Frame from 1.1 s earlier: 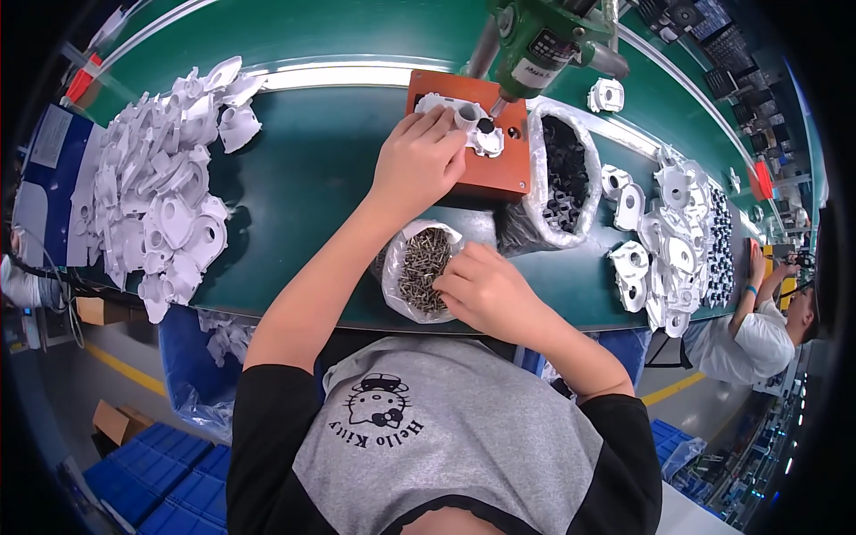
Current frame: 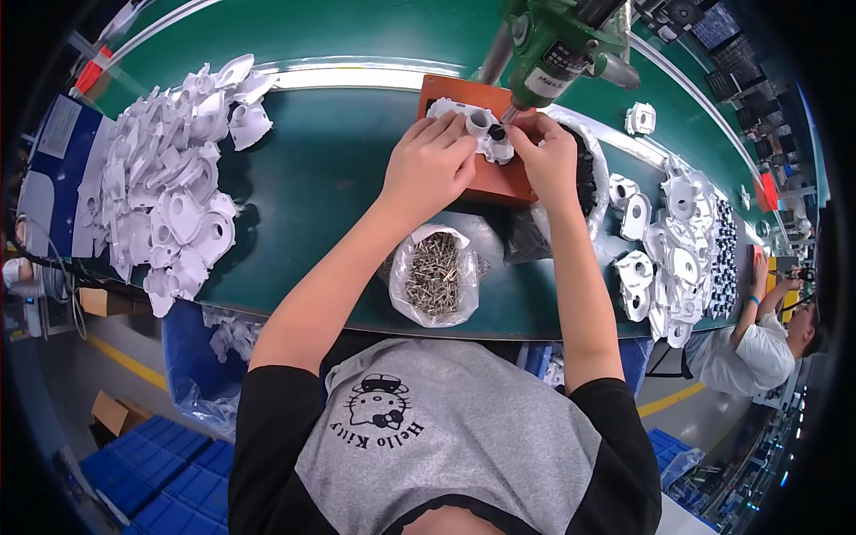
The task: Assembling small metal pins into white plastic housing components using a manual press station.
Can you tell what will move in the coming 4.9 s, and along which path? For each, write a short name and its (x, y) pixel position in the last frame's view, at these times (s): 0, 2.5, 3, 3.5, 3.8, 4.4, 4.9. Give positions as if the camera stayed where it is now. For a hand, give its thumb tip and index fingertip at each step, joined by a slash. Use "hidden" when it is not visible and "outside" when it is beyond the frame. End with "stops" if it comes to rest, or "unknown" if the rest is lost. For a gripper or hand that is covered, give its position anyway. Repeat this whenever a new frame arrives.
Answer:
white plastic housing assembly with black cap: (476, 130) (511, 146) (392, 44) (455, 12) stops
white plastic housing with tube: (249, 126) (249, 126) (249, 126) (258, 118) (280, 146) (449, 290) (458, 263)
white plastic cover plate: (635, 217) (635, 217) (635, 217) (643, 210) (637, 225) (495, 276) (494, 254)
metal press lever with red grip: (625, 27) (729, 82) (645, 42) stops
left hand: (466, 150)/(464, 143) (483, 132)/(476, 95) (416, 39)/(382, 23) (252, 107)/(238, 94) (263, 127)/(252, 118) (453, 308)/(436, 281) (454, 273)/(435, 247)

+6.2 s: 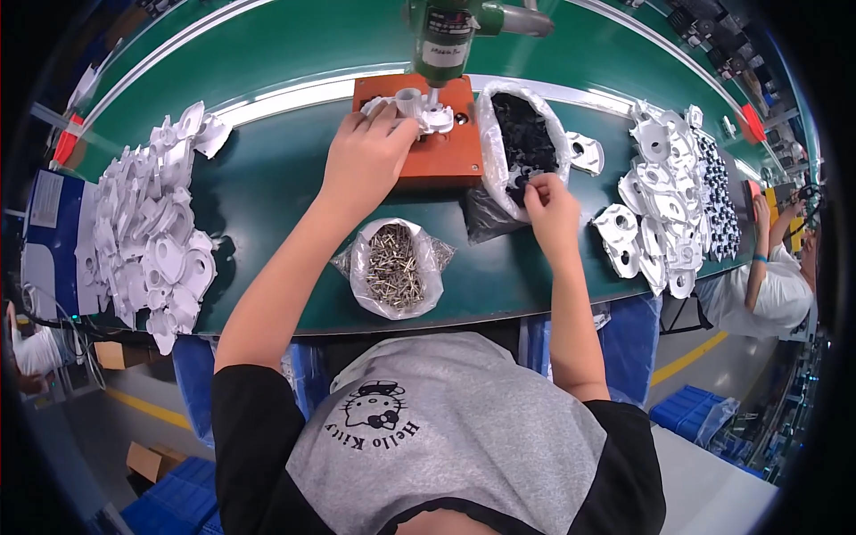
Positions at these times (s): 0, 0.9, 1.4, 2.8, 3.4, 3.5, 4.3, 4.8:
small black plastic cap: (534, 181) (428, 114) stops
small metal pin: hidden hidden hidden (375, 274) (433, 121) (427, 112) (412, 109) (412, 109)
left hand: (401, 136)/(403, 131) (413, 149)/(405, 134) stops
right hand: (528, 186)/(530, 185) (437, 114)/(439, 107) (436, 138)/(434, 118) (394, 278)/(395, 274) (463, 122)/(466, 122) (456, 108)/(461, 107) (437, 113)/(447, 108) (438, 113)/(448, 110)

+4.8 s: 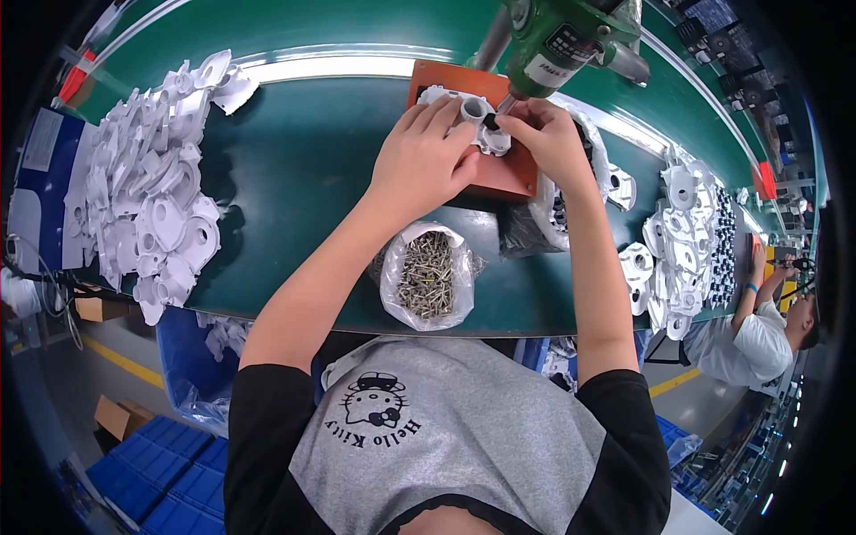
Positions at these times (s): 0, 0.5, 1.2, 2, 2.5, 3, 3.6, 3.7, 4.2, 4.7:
white plastic housing with tube: (473, 114) (470, 114) (472, 114) (457, 116) (464, 120) (472, 117) (366, 10) stops
white plastic cover plate: (495, 143) (492, 143) (496, 142) (483, 143) (487, 141) (473, 136) (374, 25) stops
white plastic housing with tube: (235, 91) (235, 91) (235, 91) (235, 91) (235, 91) (235, 91) (235, 91) (239, 82) (248, 113) (353, 168)
white plastic cover plate: (621, 187) (621, 187) (621, 187) (621, 187) (621, 187) (599, 234) (600, 232) (603, 233) (636, 245) (546, 252)
metal press lever with red grip: (635, 24) (635, 24) (649, 22) (648, 171) (635, 14) (635, 14) (635, 14) (635, 14) (635, 14) hidden
left hand: (468, 151)/(461, 131) (466, 150)/(461, 129) (475, 150)/(468, 128) (463, 151)/(456, 133) (459, 148)/(456, 112) (468, 126)/(462, 101) (262, 65)/(248, 56) (244, 80)/(235, 67) (242, 99)/(240, 95) (322, 134)/(312, 127)
right hand: (497, 119)/(506, 118) (497, 120)/(501, 117) outside (597, 345)/(609, 315) (662, 74)/(648, 39) (589, 236)/(603, 203) (588, 240)/(605, 201) (587, 245)/(607, 204) (616, 248)/(645, 220) (537, 278)/(544, 218)

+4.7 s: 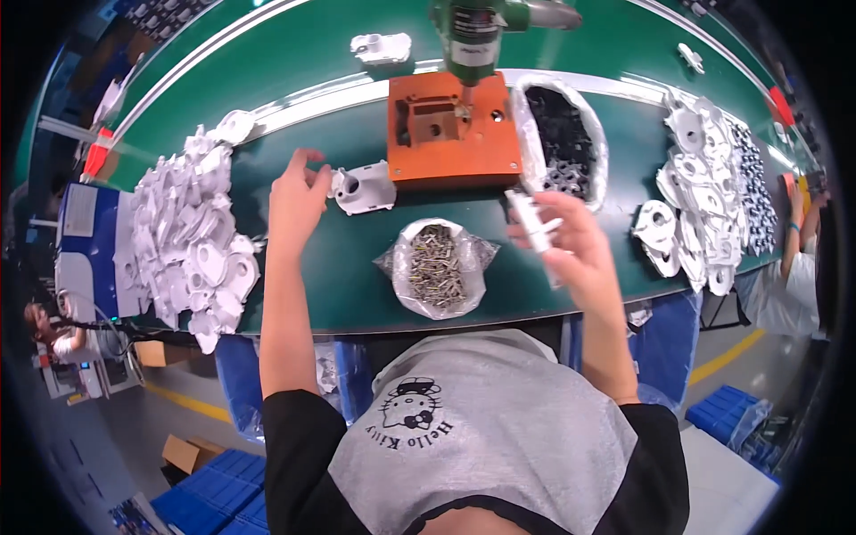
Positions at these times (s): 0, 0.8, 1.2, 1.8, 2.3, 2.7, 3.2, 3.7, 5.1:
white plastic housing with tube: (362, 189) (361, 219) (434, 257) (455, 256) (477, 247) (482, 223) (443, 113) stops
white plastic cover plate: (531, 223) (510, 245) (482, 253) (482, 264) (500, 253) (500, 233) (470, 126) stops
small black plastic cap: hidden hidden hidden hidden hidden hidden hidden (567, 183) (467, 117)
left hand: (328, 165)/(319, 160) (352, 216)/(334, 218) (419, 279)/(404, 260) (446, 276)/(453, 262) (451, 286)/(463, 267) (476, 266)/(457, 236) (442, 140)/(441, 130) (450, 146)/(445, 136) (456, 146)/(451, 131)
right hand: (537, 253)/(535, 194) (512, 264)/(509, 203) (482, 291)/(485, 201) (469, 308)/(474, 205) (472, 295)/(483, 194) (513, 248)/(503, 172) (566, 182)/(574, 174) (566, 184)/(568, 175) (475, 143)/(470, 118)

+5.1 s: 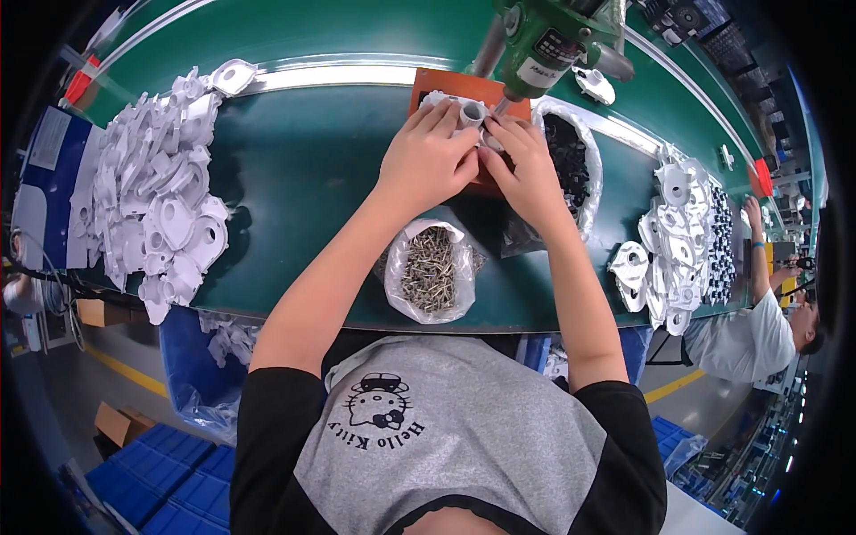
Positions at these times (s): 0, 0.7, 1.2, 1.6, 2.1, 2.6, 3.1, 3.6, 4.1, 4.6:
small metal pin: hidden hidden hidden (418, 299) (431, 297) (444, 294) (448, 288) (449, 282) (449, 278) (465, 247)
right hand: (488, 150)/(488, 125) (451, 293)/(449, 285) (445, 313)/(438, 307) (435, 313)/(430, 303) (446, 303)/(440, 300) (455, 296)/(453, 290) (460, 287)/(458, 281) (461, 285)/(457, 275) (461, 280)/(456, 272) (475, 249)/(469, 244)

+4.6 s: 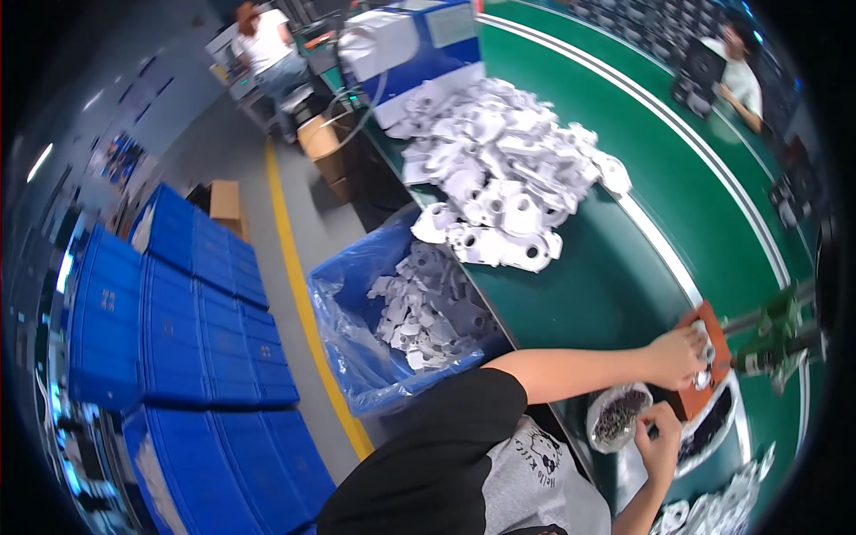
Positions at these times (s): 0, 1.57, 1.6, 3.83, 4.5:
metal press lever with red grip: (795, 361) (795, 361) (795, 361) hidden (753, 432)
small metal pin: (638, 419) (705, 365) (705, 365) hidden hidden
right hand: (640, 424)/(642, 419) (707, 366)/(706, 367) (707, 367)/(706, 367) unknown

